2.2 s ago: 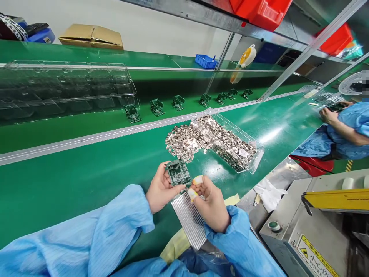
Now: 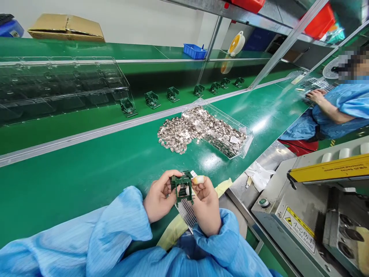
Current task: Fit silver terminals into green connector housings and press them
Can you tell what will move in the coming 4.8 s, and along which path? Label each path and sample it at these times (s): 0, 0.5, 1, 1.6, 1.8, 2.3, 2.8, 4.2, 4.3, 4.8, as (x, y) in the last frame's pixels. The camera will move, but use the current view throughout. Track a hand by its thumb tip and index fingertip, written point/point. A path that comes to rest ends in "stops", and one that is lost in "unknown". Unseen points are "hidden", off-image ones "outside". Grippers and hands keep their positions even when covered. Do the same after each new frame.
green connector housing: (182, 186) (194, 206) (212, 184) (211, 182) (211, 181) (211, 182) (211, 181) (217, 196) (217, 197) outside
left hand: (183, 189)/(182, 177) (196, 209)/(194, 193) (217, 189)/(205, 173) (213, 186)/(205, 172) (212, 186)/(205, 172) (211, 187)/(205, 172) (214, 188)/(205, 173) (211, 198)/(214, 186) (212, 197)/(213, 185) (276, 254)/(300, 225)
right hand: (185, 189)/(191, 184) (196, 205)/(205, 204) (216, 217)/(207, 220) (208, 215)/(207, 224) (208, 217)/(205, 222) (210, 225)/(203, 218) (216, 222)/(209, 211) (215, 195)/(219, 186) (216, 196)/(223, 182) outside/(334, 262)

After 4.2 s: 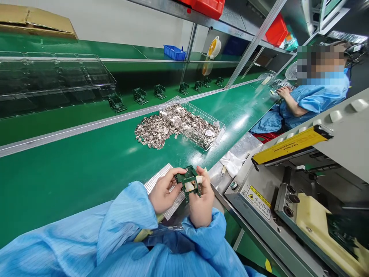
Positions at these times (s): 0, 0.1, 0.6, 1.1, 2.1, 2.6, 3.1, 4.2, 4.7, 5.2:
green connector housing: (188, 182) (188, 182) (262, 235) outside (363, 242) hidden hidden hidden hidden hidden
green connector housing: (347, 235) (347, 235) (347, 235) (360, 231) (227, 208) (237, 205) (86, 117) (86, 107) stops
green connector housing: hidden hidden hidden hidden hidden outside outside outside (29, 137) (105, 141)
left hand: (182, 184)/(186, 173) (183, 183)/(185, 173) (230, 219)/(248, 193) outside (234, 222)/(241, 200) (238, 214)/(247, 199) (95, 120)/(77, 108) outside unknown
right hand: (187, 181)/(192, 173) (187, 182)/(195, 170) (269, 262)/(270, 216) outside unknown

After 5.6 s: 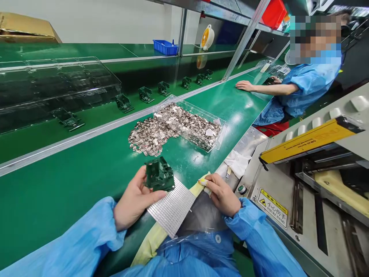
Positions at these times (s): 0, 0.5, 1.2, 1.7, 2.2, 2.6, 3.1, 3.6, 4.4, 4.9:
green connector housing: (160, 175) (168, 178) (171, 188) (174, 191) (173, 191) (172, 191) (172, 193) (173, 202) (177, 195) (181, 190)
left hand: (167, 192)/(160, 168) (175, 194)/(167, 176) (173, 199)/(170, 177) (173, 197)/(174, 179) (172, 195)/(172, 181) (173, 195)/(171, 181) (172, 196)/(171, 184) (174, 204)/(174, 189) (181, 201)/(174, 184) (184, 195)/(175, 179)
right hand: (214, 189)/(199, 185) (215, 185)/(204, 186) (186, 199)/(184, 200) (180, 199)/(178, 199) (179, 201)/(177, 197) (177, 200)/(177, 197) (175, 198)/(177, 197) (176, 205)/(184, 202) (211, 209)/(209, 203) (190, 211)/(188, 211)

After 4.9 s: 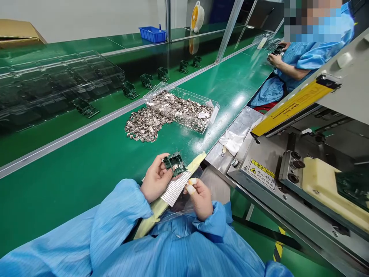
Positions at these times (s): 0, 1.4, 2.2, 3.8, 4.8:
green connector housing: (353, 192) (353, 192) (353, 192) (239, 182) (58, 124)
green connector housing: (175, 164) (177, 168) outside outside hidden
left hand: (178, 167)/(171, 158) (175, 171)/(175, 161) (310, 198)/(316, 181) (244, 196)/(246, 175) (59, 123)/(37, 118)
right hand: (187, 184)/(186, 185) (177, 170)/(180, 161) outside unknown

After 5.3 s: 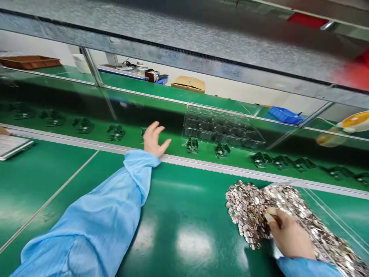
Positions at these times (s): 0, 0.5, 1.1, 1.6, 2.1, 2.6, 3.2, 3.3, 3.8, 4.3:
green connector housing: (145, 136) (163, 168) (201, 232) (230, 266) outside outside outside outside outside outside
right hand: (272, 220)/(268, 215) (295, 272)/(293, 253) outside outside outside outside outside outside outside outside

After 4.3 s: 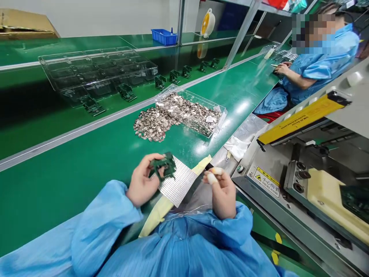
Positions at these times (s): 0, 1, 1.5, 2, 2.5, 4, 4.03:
green connector housing: (163, 167) (154, 150) (178, 164) (180, 161) (180, 162) (184, 167) (184, 167)
left hand: (168, 171)/(165, 160) (160, 156)/(156, 154) (183, 170)/(178, 159) (184, 168)/(178, 155) (185, 165)/(180, 156) (182, 171)/(182, 160) (182, 171)/(182, 160)
right hand: (204, 176)/(206, 175) (192, 178)/(180, 178) (201, 191)/(193, 195) (190, 190)/(186, 199) (191, 195)/(190, 204) (187, 173)/(183, 171) (186, 173)/(183, 171)

